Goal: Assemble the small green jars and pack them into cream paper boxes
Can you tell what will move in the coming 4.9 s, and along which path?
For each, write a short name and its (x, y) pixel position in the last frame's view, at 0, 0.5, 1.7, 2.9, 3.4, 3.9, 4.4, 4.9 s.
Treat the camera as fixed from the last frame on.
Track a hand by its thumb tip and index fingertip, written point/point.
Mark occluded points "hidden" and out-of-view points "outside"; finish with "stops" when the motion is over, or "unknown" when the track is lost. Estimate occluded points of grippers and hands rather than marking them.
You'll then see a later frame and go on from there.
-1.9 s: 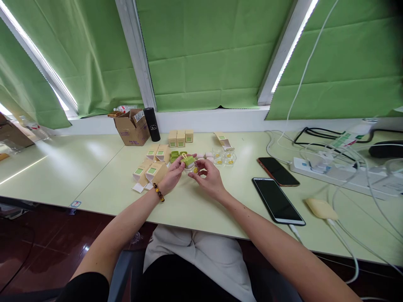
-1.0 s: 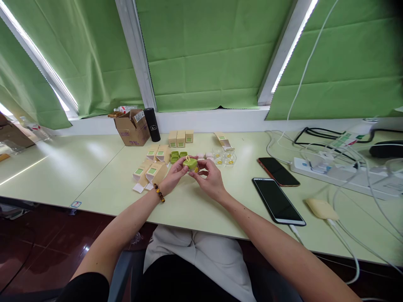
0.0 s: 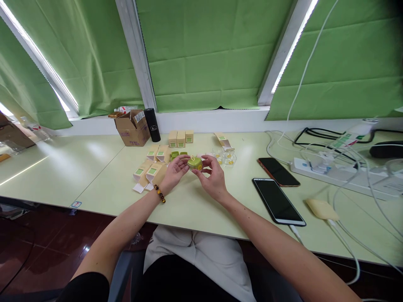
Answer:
green jar lid with yellow loop: (195, 162) (198, 161) (192, 167) (195, 173) (196, 174) (196, 174) (196, 175) hidden
small clear jar base: (196, 169) (199, 167) (192, 174) (195, 179) (196, 179) (196, 180) (196, 181) hidden
cream paper box with green label: (223, 141) (223, 141) (223, 141) (220, 139) (214, 126) (179, 149) (184, 153) (193, 162)
left hand: (191, 166)/(188, 158) (188, 163)/(190, 159) (196, 175)/(194, 165) (195, 179)/(198, 169) (196, 180)/(197, 169) (179, 158)/(182, 149) (184, 161)/(179, 149) (184, 167)/(185, 164)
right hand: (193, 169)/(200, 158) (205, 160)/(198, 161) (192, 175)/(198, 169) (220, 148)/(220, 149) (218, 141)/(212, 137) (192, 175)/(180, 165) (203, 163)/(203, 152) (204, 168)/(198, 159)

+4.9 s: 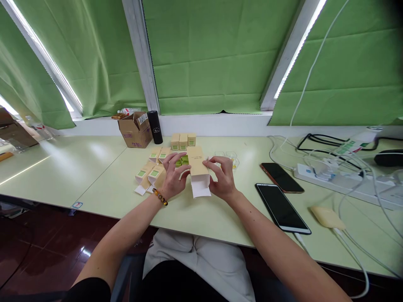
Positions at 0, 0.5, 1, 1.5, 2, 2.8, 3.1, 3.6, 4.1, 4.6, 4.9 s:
cream paper box with green label: (198, 165) (197, 167) (198, 157) (194, 161) (194, 159) (194, 158) (194, 157) (200, 156) (198, 158) (196, 157) (194, 158)
left hand: (187, 170)/(188, 167) (187, 171)/(188, 167) (192, 171)/(185, 155) (188, 166)/(188, 159) (193, 171)/(189, 156) (191, 168)/(189, 157) (192, 168)/(189, 157) (194, 179)/(195, 154) (195, 177)/(193, 152) (192, 173)/(189, 155) (192, 172)/(188, 156)
right hand: (207, 171)/(201, 162) (206, 174)/(201, 168) (202, 168)/(209, 154) (201, 170)/(197, 162) (203, 171)/(198, 160) (198, 168)/(196, 159) (200, 167)/(197, 159) (204, 168)/(202, 159) (201, 170)/(200, 159) (198, 175)/(196, 161) (196, 177)/(195, 162)

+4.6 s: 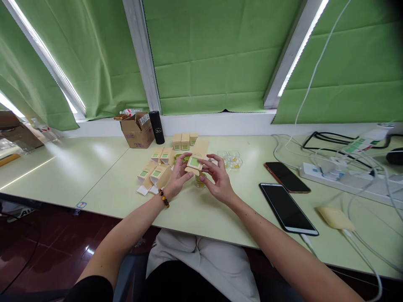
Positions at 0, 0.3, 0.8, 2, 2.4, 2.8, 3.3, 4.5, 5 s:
green jar lid with yellow loop: (200, 179) (200, 179) (200, 179) (200, 179) (200, 179) (200, 179) (203, 176) (215, 156) (203, 165)
small clear jar base: (200, 185) (200, 185) (200, 185) (200, 185) (200, 185) (200, 185) (203, 181) (212, 162) (201, 171)
cream paper box with green label: (198, 157) (196, 158) (198, 158) (197, 157) (188, 153) (183, 157) (187, 165) (197, 174) (199, 179)
left hand: (194, 173)/(191, 155) (194, 172)/(190, 156) (196, 175)/(192, 158) (194, 171)/(192, 158) (190, 164)/(189, 157) (188, 162)/(179, 154) (188, 170)/(184, 159) (193, 169)/(194, 160) (193, 170)/(196, 160)
right hand: (200, 175)/(199, 161) (199, 177)/(197, 162) (201, 174)/(200, 162) (203, 173)/(198, 162) (201, 180)/(197, 160) (204, 174)/(200, 172) (207, 180)/(204, 172) (214, 162)/(217, 155) (203, 171)/(204, 162)

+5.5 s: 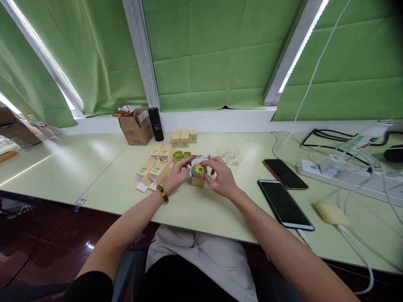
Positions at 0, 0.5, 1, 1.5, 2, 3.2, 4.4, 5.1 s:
left hand: (190, 168)/(196, 157) (191, 169)/(196, 157) (191, 169)/(196, 157) (192, 166)/(196, 158) (197, 171)/(191, 160) (194, 173)/(194, 171) (187, 169)/(193, 169) (184, 169)/(187, 172)
right hand: (202, 174)/(200, 169) (201, 170)/(199, 172) (199, 171)/(197, 173) (208, 166)/(209, 160) (201, 169)/(205, 161) (204, 172)/(204, 173) (205, 180)/(202, 172) (211, 171)/(209, 165)

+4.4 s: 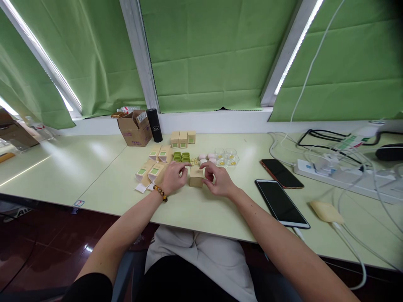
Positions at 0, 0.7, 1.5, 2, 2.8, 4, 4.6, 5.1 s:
cream paper box with green label: (196, 176) (198, 175) (200, 172) (196, 140) (193, 139) stops
green square jar lid: (186, 159) (186, 159) (186, 159) (186, 159) (186, 159) (186, 159) (186, 162) (194, 162)
left hand: (186, 170)/(191, 169) (183, 170)/(186, 173) (196, 179)/(204, 167) (193, 142)/(198, 133) (195, 155)/(195, 150) (188, 144)/(192, 141) (181, 167)/(182, 167) (187, 169)/(190, 174)
right hand: (204, 181)/(201, 172) (209, 171)/(207, 166) (207, 177)/(204, 175) (205, 176)/(202, 174) (203, 177)/(202, 173) (203, 178)/(201, 174) (204, 178)/(202, 176) (204, 175)/(202, 171)

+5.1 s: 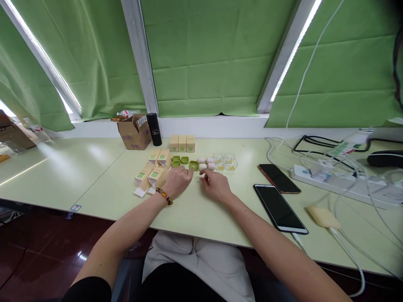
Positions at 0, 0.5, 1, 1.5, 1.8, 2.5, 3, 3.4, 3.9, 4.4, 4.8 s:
green square jar lid: (193, 166) (204, 170) (201, 167) (196, 172) (184, 157) (183, 155) (187, 160) (192, 164) (196, 167) (197, 170) (198, 171)
left hand: (186, 173)/(189, 178) (199, 176)/(197, 178) (197, 169)/(195, 169) (193, 175)/(201, 168) (187, 163)/(187, 155) (180, 154)/(186, 156) (185, 160)/(189, 153) (189, 164)/(194, 157) (192, 168)/(199, 162) (195, 171)/(201, 169) (195, 173)/(201, 169)
right hand: (203, 179)/(201, 176) (206, 174)/(208, 162) (201, 173)/(203, 162) (197, 175)/(197, 166) (203, 173)/(198, 172) (194, 169)/(190, 171) (198, 168)/(201, 170) (203, 166)/(203, 165) (203, 168)/(199, 166) (202, 170)/(198, 172) (202, 171)/(198, 173)

